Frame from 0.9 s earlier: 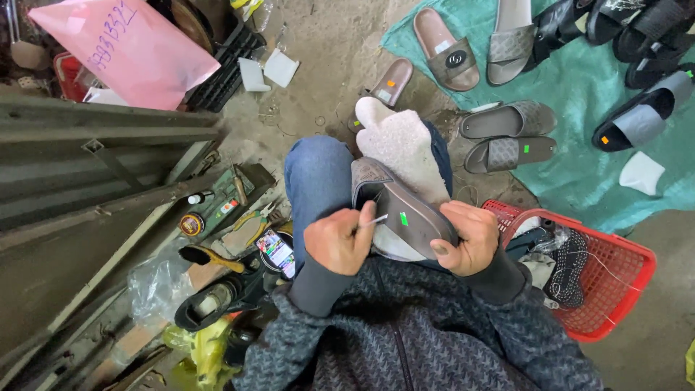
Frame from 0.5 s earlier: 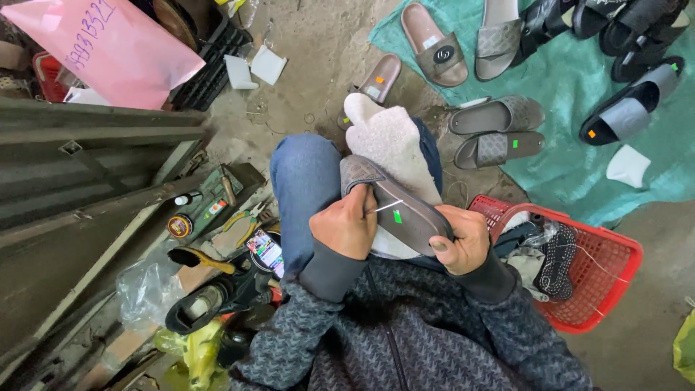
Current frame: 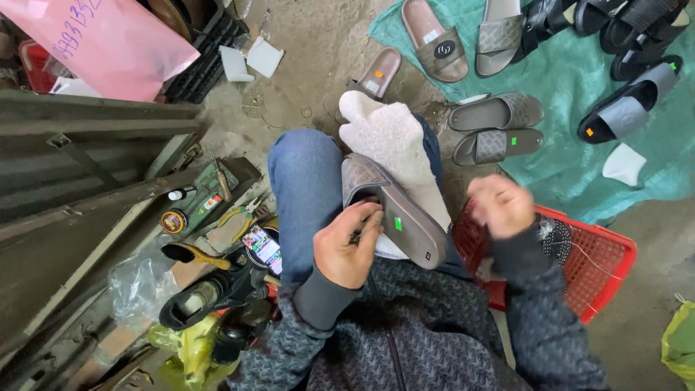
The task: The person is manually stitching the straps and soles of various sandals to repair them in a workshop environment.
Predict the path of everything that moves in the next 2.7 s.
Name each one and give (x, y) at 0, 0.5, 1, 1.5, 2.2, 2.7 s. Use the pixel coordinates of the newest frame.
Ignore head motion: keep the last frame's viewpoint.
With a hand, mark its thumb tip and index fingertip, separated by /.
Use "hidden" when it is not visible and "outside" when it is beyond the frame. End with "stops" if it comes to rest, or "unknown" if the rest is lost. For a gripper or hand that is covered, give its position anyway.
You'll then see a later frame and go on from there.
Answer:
gray-brown patterned slide sandal: (393, 209) (395, 206) (401, 204) (402, 204) (407, 202) (416, 206)
metal stitching awl: (381, 222) (379, 238) (392, 233) (401, 225) (299, 181) (394, 215)
left hand: (376, 216)/(377, 206) (383, 224)/(388, 210) (392, 218)/(397, 204) (399, 210)/(403, 200) (308, 207)/(301, 177) (370, 246)/(379, 214)
right hand: (470, 187)/(471, 198) (604, 193)/(574, 228) (446, 260)/(433, 203) (463, 232)/(448, 220) (471, 212)/(457, 219) (470, 216)/(454, 232)

